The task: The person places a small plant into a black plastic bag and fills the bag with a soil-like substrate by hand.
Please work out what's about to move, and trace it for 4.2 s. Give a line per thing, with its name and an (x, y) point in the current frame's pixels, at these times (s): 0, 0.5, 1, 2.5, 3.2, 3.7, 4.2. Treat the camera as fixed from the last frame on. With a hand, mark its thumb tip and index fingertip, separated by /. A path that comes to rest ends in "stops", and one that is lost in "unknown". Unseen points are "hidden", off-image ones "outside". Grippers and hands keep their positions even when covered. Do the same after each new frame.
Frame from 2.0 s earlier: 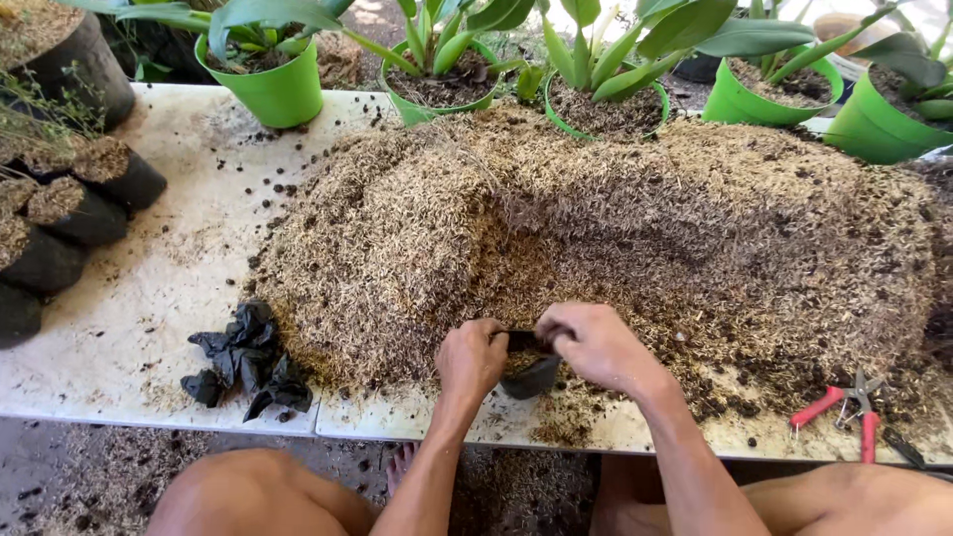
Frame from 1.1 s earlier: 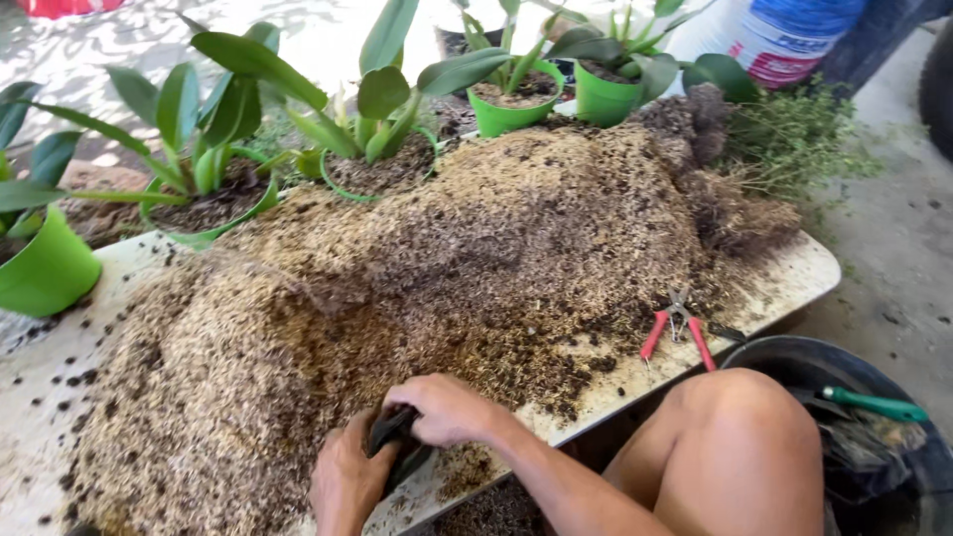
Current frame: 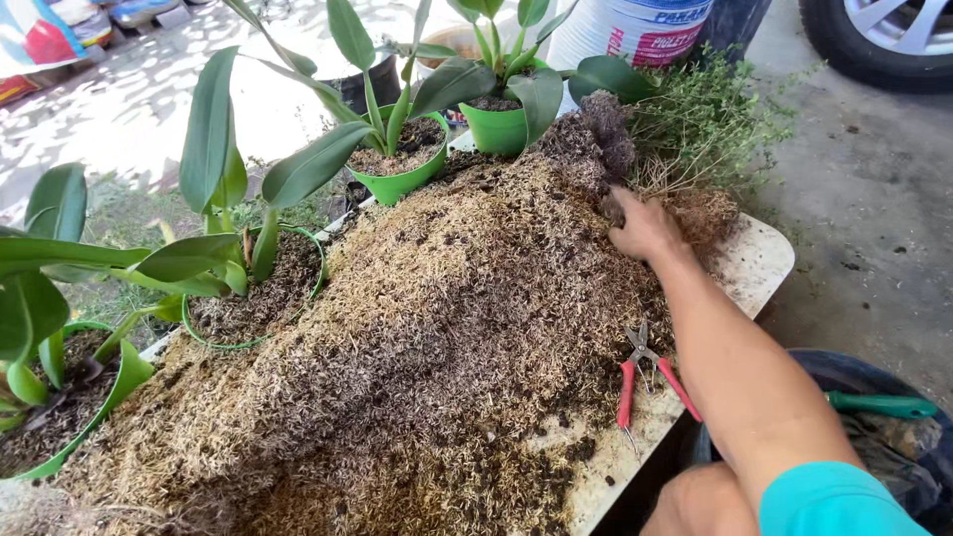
small leafy plant with root ball: (655, 186) (671, 72) (311, 365) outside outside outside outside
thin plant sprig with bare roots: (158, 502) (158, 502) (158, 502) (158, 502) (126, 516) outside outside
right hand: (609, 234)/(612, 194) (641, 78)/(640, 60) (378, 401)/(355, 362) outside outside/(287, 497) outside/(236, 500) outside

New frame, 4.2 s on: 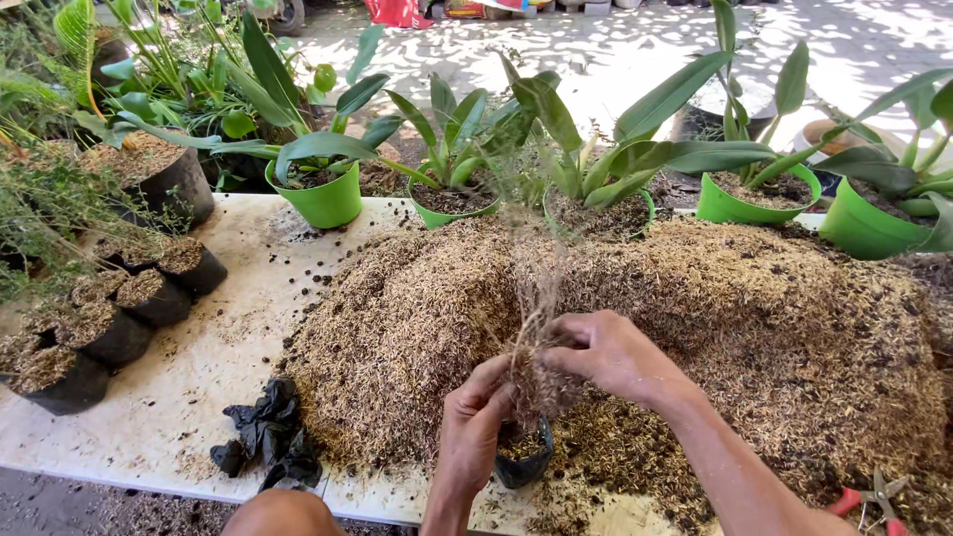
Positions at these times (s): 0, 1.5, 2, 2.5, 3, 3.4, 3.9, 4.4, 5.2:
small leafy plant with root ball: (542, 320) (539, 329) (537, 354) (509, 362) (522, 339) (511, 337) (526, 343) (551, 343) (563, 369)
thin plant sprig with bare roots: (523, 339) (490, 354) (478, 369) hidden hidden hidden hidden hidden hidden
left hand: (512, 387)/(519, 361) (484, 382)/(483, 369) (480, 394)/(481, 383) (501, 392)/(504, 385) (524, 400)/(516, 363) (515, 402)/(507, 372) (512, 404)/(514, 397) (505, 437)/(501, 408) (509, 418)/(518, 419)
right hand: (542, 359)/(539, 336) (543, 360)/(532, 354) (548, 389)/(522, 366) (504, 413)/(485, 385) (519, 399)/(502, 373) (517, 389)/(519, 356) (515, 397)/(519, 404) (536, 391)/(555, 379) (524, 423)/(542, 415)

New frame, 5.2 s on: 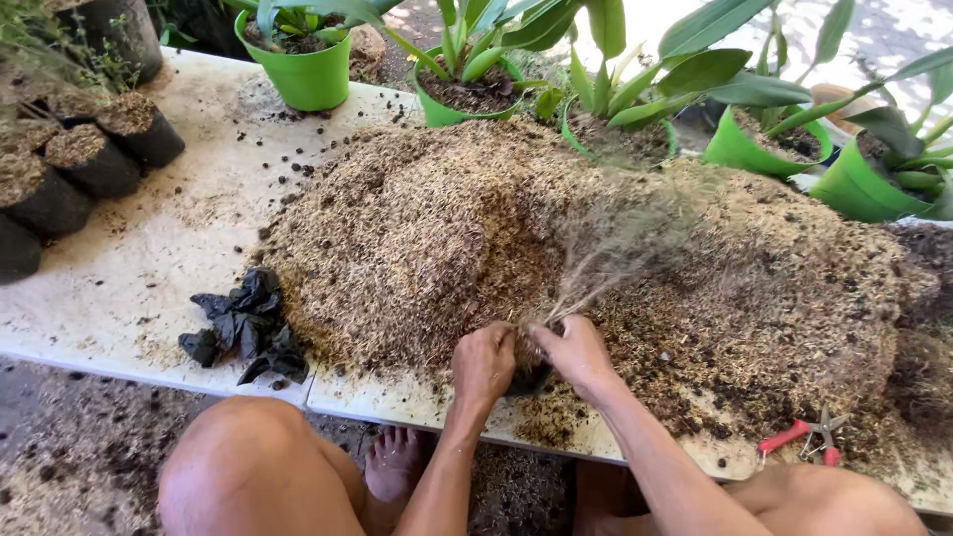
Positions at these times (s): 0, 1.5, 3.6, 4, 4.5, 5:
small black plastic planting bag: (526, 369) (546, 372) (523, 342) (534, 361) (519, 354) (515, 346)
small leafy plant with root ball: (573, 290) (503, 284) (467, 410) (508, 432) (503, 422) (486, 395)
handful of soil-like substrate: hidden hidden (560, 317) (522, 337) (524, 326) hidden
left hand: (508, 334)/(515, 336) (536, 324)/(505, 344) (515, 364)/(524, 356) (522, 384)/(534, 361) (513, 379)/(516, 358) (495, 388)/(497, 376)
right hand: (529, 339)/(544, 333) (554, 343)/(544, 327) (561, 323)/(547, 298) (530, 340)/(505, 324) (546, 320)/(521, 317) (539, 314)/(528, 314)

